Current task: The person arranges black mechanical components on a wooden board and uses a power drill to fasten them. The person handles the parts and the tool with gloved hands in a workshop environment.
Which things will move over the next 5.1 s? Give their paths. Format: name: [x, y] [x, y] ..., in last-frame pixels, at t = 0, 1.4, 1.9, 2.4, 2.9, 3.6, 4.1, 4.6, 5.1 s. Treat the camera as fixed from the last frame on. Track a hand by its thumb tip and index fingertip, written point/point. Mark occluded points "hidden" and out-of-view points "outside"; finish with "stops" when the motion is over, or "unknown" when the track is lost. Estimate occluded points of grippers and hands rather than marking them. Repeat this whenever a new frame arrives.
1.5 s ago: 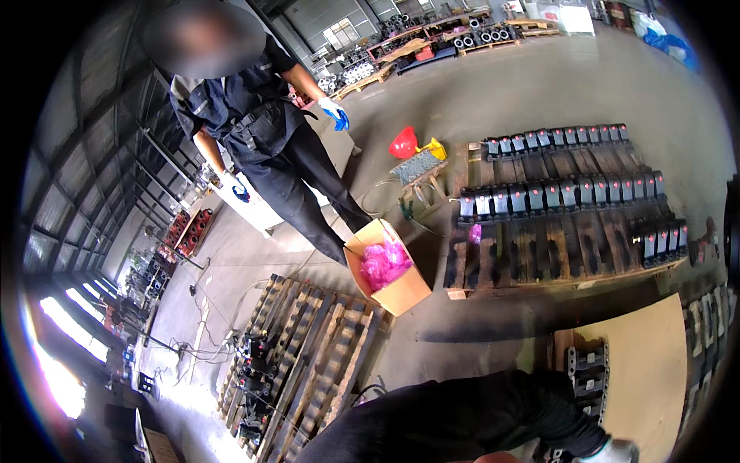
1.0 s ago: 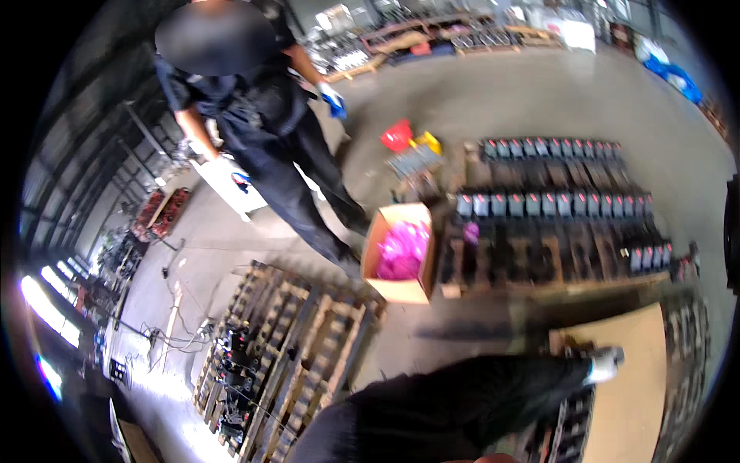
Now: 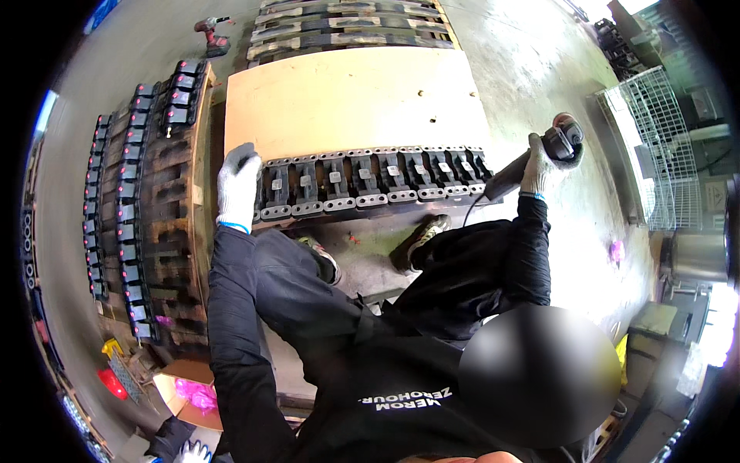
black corded angle grinder with wire brush: [536, 157] [519, 155] [534, 166] [530, 166] [474, 142] [457, 133] [453, 132] [445, 130] [447, 130]
left hand: [255, 157]/[254, 148] [302, 141]/[294, 124] [305, 144]/[297, 126] [321, 144]/[312, 124] [468, 205]/[448, 174] [458, 195]/[438, 178] [466, 200]/[438, 181] [460, 196]/[435, 179] [459, 194]/[433, 177]
right hand: [532, 134]/[575, 142] [511, 131]/[549, 124] [531, 144]/[569, 149] [527, 146]/[560, 148] [471, 131]/[476, 123] [454, 124]/[458, 123] [446, 127]/[461, 113] [438, 122]/[450, 113] [441, 115]/[455, 112]

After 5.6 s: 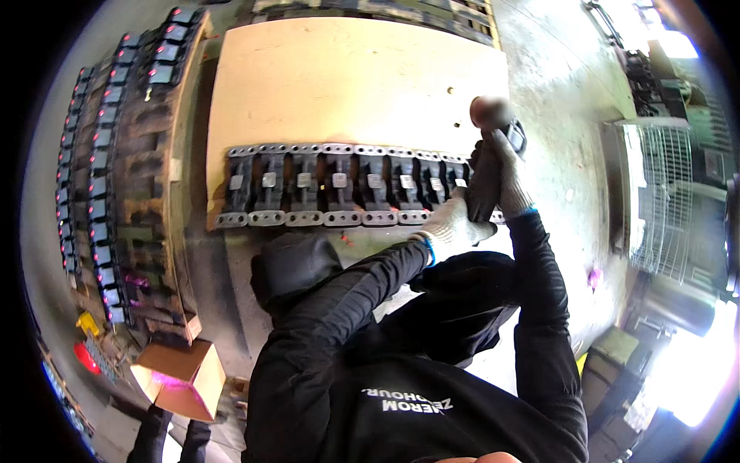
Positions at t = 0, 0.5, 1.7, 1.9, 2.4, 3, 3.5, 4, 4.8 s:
black corded angle grinder with wire brush: [490, 156] [523, 189] [534, 214] [544, 230] [535, 247] [536, 247] [535, 245] stops
left hand: [490, 233]/[470, 199] [462, 230]/[450, 209] [471, 233]/[464, 212] [464, 209]/[460, 189] [452, 149]/[443, 128] [455, 211]/[451, 170] [458, 168]/[450, 143] [468, 164]/[457, 139] [466, 159]/[452, 137]
right hand: [498, 133]/[491, 134] [509, 163]/[508, 167] [525, 186]/[525, 192] [534, 202]/[534, 207] [526, 222]/[525, 227] [528, 224]/[526, 224] [524, 222]/[524, 223] stops

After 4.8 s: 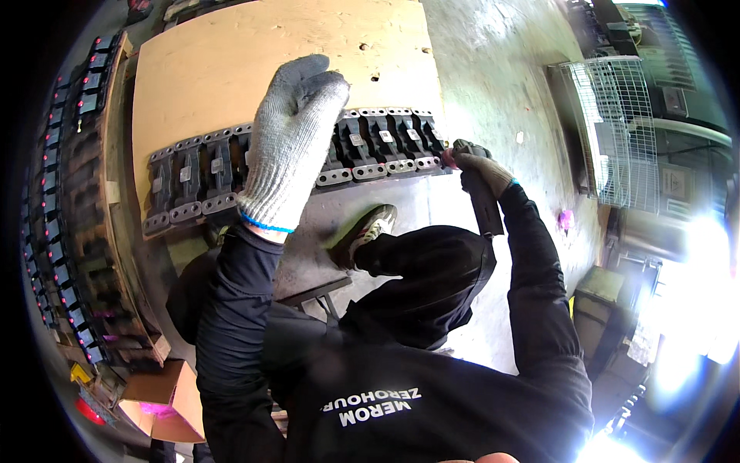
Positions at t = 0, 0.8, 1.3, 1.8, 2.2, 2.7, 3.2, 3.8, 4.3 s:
left hand: [339, 81]/[328, 68] [333, 81]/[326, 65] [337, 81]/[325, 65] [340, 81]/[329, 65] [332, 83]/[327, 62] [328, 83]/[320, 61] [326, 84]/[319, 61] [328, 79]/[314, 59] [328, 78]/[318, 54]
right hand: [462, 159]/[462, 161] [472, 158]/[474, 161] [476, 160]/[477, 165] [475, 165]/[475, 168] [469, 163]/[472, 165] [469, 155]/[474, 155] [470, 157]/[473, 159] [452, 162]/[452, 161] [445, 164]/[452, 151]

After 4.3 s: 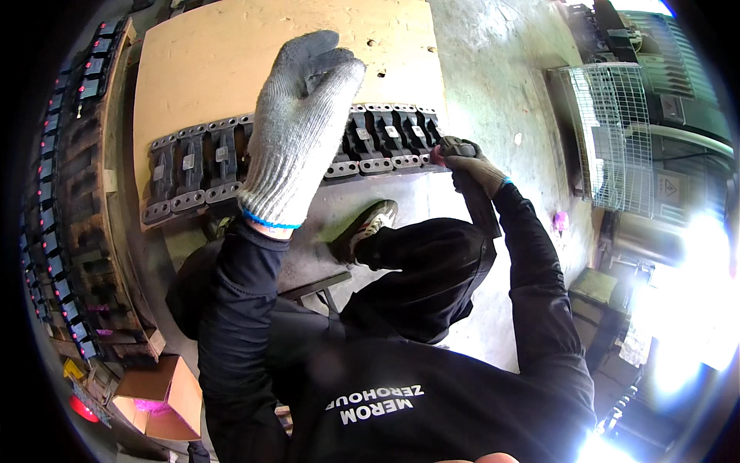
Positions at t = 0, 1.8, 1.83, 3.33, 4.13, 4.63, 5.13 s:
black corded angle grinder with wire brush: [471, 182] [468, 186] [468, 186] [476, 182] [468, 182] [456, 185] [455, 187]
left hand: [352, 68]/[340, 44] [360, 70]/[343, 49] [362, 70]/[345, 48] [340, 62]/[329, 40] [344, 58]/[329, 40] [366, 70]/[354, 50] [426, 205]/[420, 195]
right hand: [448, 161]/[455, 149] [447, 168]/[449, 153] [447, 169]/[449, 155] [455, 161]/[455, 156] [444, 165]/[449, 147] [433, 166]/[433, 155] [428, 160]/[445, 145]

